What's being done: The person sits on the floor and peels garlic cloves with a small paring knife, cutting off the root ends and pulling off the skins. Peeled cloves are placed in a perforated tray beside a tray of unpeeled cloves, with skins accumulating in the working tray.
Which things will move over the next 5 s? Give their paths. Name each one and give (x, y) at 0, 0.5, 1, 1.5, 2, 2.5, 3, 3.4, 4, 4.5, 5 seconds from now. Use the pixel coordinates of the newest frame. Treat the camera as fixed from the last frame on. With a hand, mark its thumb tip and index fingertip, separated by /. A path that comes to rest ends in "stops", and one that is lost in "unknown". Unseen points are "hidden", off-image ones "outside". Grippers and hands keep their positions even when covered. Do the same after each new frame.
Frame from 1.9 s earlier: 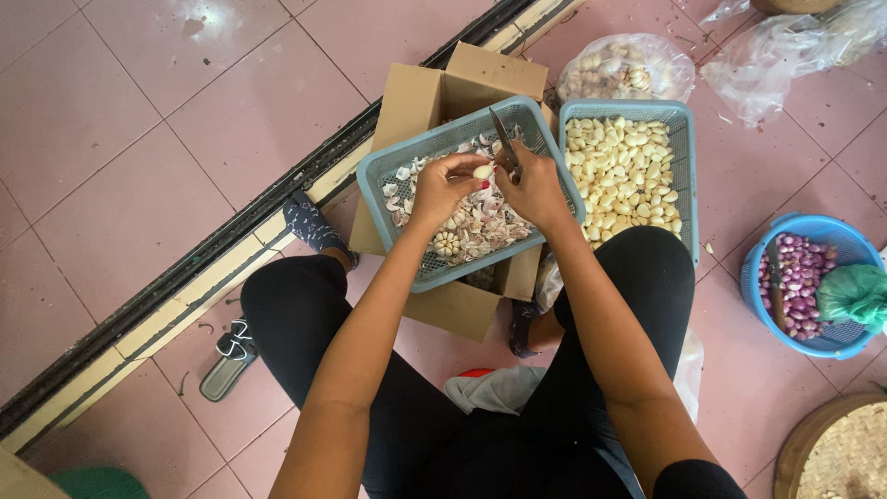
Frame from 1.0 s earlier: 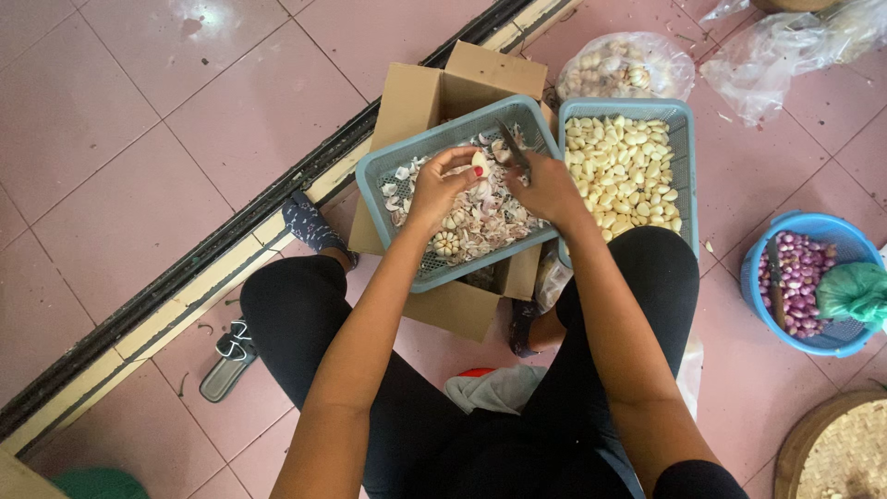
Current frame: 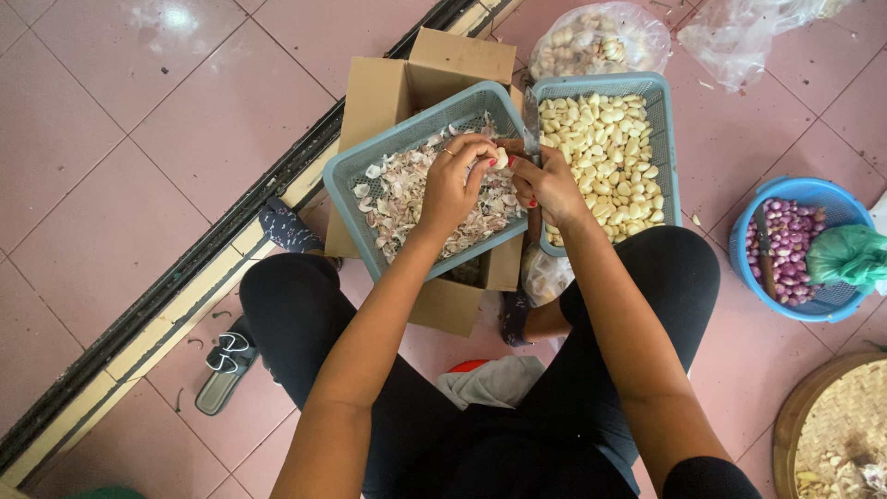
small paring knife: (534, 159) (535, 148) (514, 147) (474, 154) (467, 156) (467, 156) (460, 152) (448, 156) stops
large garlic clove: (499, 158) (493, 145) (480, 142) (459, 146) (451, 149) (450, 147) (442, 148) stops
left hand: (489, 158)/(493, 153) (482, 152)/(487, 136) (472, 150)/(473, 132) (453, 147)/(452, 136) (441, 147)/(450, 145) (442, 149)/(452, 146) (433, 149)/(439, 152) (424, 151)/(436, 152) (424, 154)/(436, 148) stops
right hand: (513, 162)/(499, 146) (506, 157)/(506, 138) (493, 155)/(502, 136) (476, 170)/(481, 144) (471, 175)/(474, 143) (470, 172)/(473, 137) (467, 174)/(462, 145) (455, 173)/(453, 145) stops

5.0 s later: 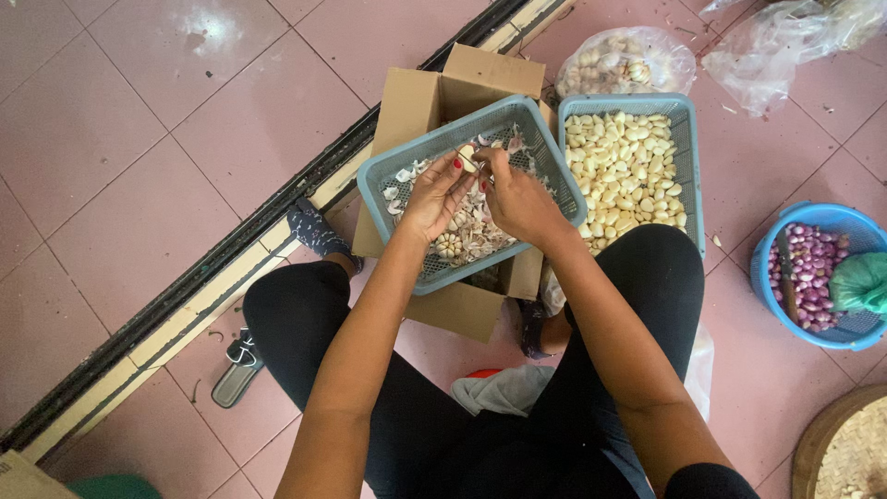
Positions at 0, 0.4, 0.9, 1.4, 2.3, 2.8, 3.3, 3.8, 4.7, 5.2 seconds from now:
small paring knife: (484, 166) (485, 167) (486, 160) (480, 166) (493, 158) (486, 161) (488, 162) (505, 153) (594, 167) (565, 164)
left hand: (459, 164)/(467, 153) (458, 164)/(466, 155) (461, 165)/(466, 151) (464, 172)/(460, 153) (464, 167)/(464, 144) (462, 170)/(461, 146) (461, 168)/(463, 148) (462, 167)/(464, 145) (501, 183)/(507, 175) (486, 211)/(484, 190)
right hand: (488, 186)/(483, 154) (493, 185)/(485, 156) (494, 177)/(488, 152) (490, 189)/(479, 156) (497, 178)/(496, 151) (491, 190)/(484, 154) (492, 187)/(486, 153) (505, 178)/(504, 148) (577, 177)/(597, 158) (554, 175)/(569, 165)

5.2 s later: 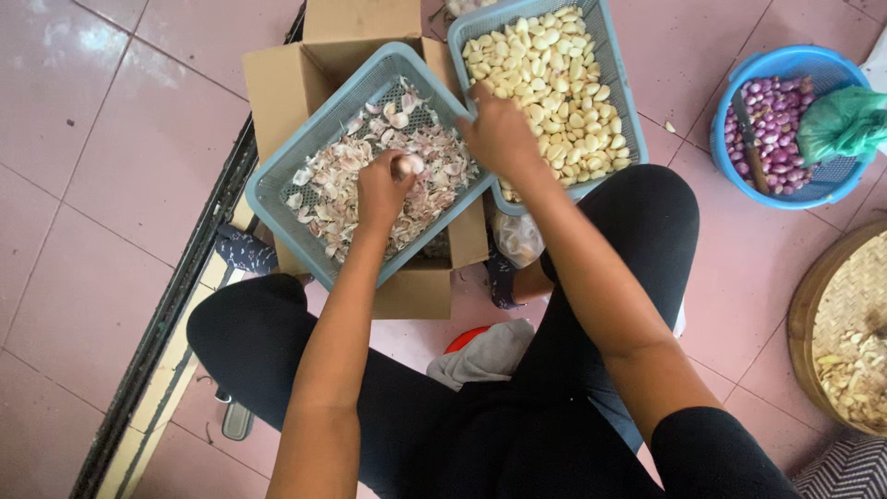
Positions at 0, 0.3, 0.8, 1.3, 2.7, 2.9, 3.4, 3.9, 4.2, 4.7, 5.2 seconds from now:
small paring knife: (473, 105) (437, 125) (422, 127) (403, 125) (382, 137) (385, 136) (412, 134) (408, 153) (393, 151) (418, 130) (369, 152)
small garlic clove: (412, 164) (416, 153) (367, 153) (364, 141) (372, 153) (375, 148) (378, 149) (381, 150) (380, 149) (349, 141) (363, 146)
left hand: (412, 180)/(403, 158) (425, 163)/(415, 141) (365, 150)/(368, 138) (358, 151)/(356, 131) (374, 153)/(370, 147) (371, 151)/(372, 142) (376, 187)/(382, 164) (376, 156)/(377, 141) (382, 156)/(378, 140) (342, 147)/(348, 127) (368, 155)/(357, 145)
right hand: (464, 122)/(478, 104) (417, 139)/(423, 130) (399, 148)/(402, 141) (397, 146)/(400, 113) (391, 160)/(387, 137) (394, 155)/(390, 130) (428, 152)/(423, 136) (394, 163)/(386, 134) (383, 160)/(382, 140) (418, 147)/(430, 138) (375, 170)/(366, 141)

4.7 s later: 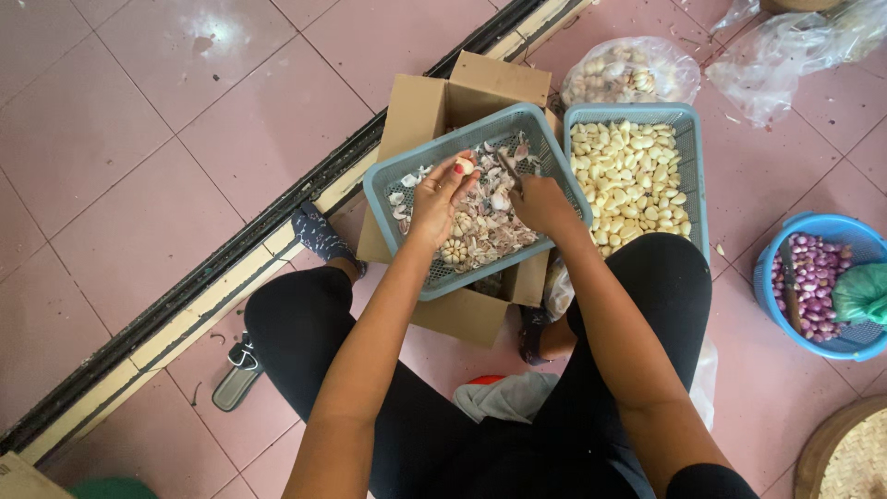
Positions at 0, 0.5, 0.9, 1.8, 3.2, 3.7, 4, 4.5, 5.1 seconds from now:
small paring knife: (516, 177) (486, 177) (484, 173) (482, 171) stops
left hand: (459, 167)/(467, 154) (475, 181)/(469, 170) (475, 179)/(469, 171) stops
right hand: (511, 190)/(522, 187) (485, 193)/(488, 167) (489, 190)/(490, 163) (482, 187)/(487, 161) stops

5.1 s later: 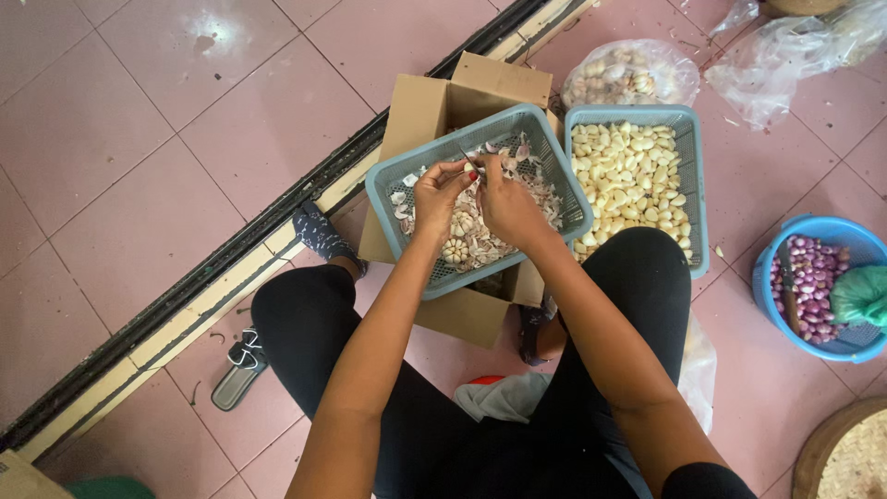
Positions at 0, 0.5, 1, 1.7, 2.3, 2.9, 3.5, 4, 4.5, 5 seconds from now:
small paring knife: (478, 168) (493, 164) (514, 164) (479, 170) (493, 164) (492, 167) (485, 171) (482, 173) (531, 148) (489, 171)
small garlic clove: (468, 168) (474, 171) (467, 162) (465, 168) (471, 168) (470, 165) (469, 168) (468, 173) (478, 184) (475, 170)
right hand: (480, 188)/(483, 161) (492, 181)/(494, 159) (505, 174)/(517, 151) (481, 190)/(480, 163) (497, 181)/(498, 163) (492, 183)/(494, 156) (492, 190)/(489, 170) (491, 194)/(487, 172) (533, 166)/(529, 146) (485, 188)/(490, 160)

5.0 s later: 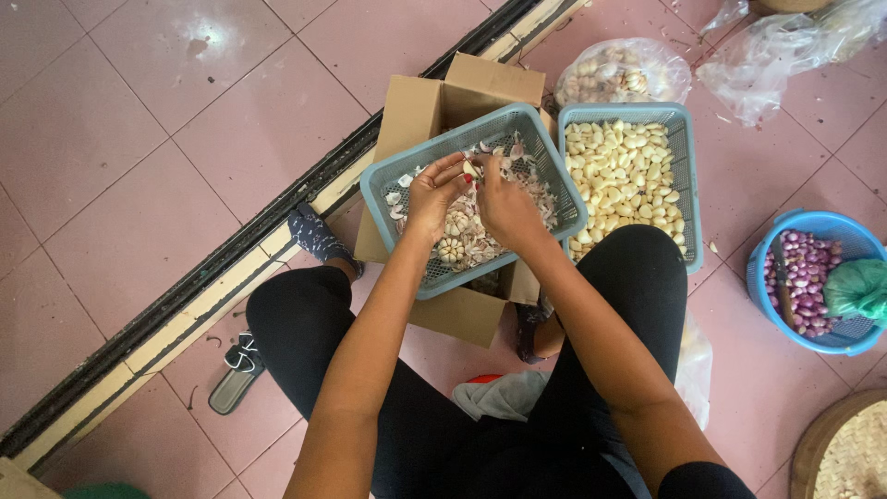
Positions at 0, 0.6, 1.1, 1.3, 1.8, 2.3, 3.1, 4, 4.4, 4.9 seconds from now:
small paring knife: (484, 171) (493, 163) (500, 165) (505, 156) (491, 166) (491, 160) (491, 161) (488, 166) stops
right hand: (480, 187)/(484, 159) (490, 180)/(495, 155) (486, 175)/(490, 163) (489, 167)/(495, 155) (483, 181)/(492, 152) (492, 182)/(490, 153) (489, 180)/(491, 153) (487, 185)/(492, 156) stops

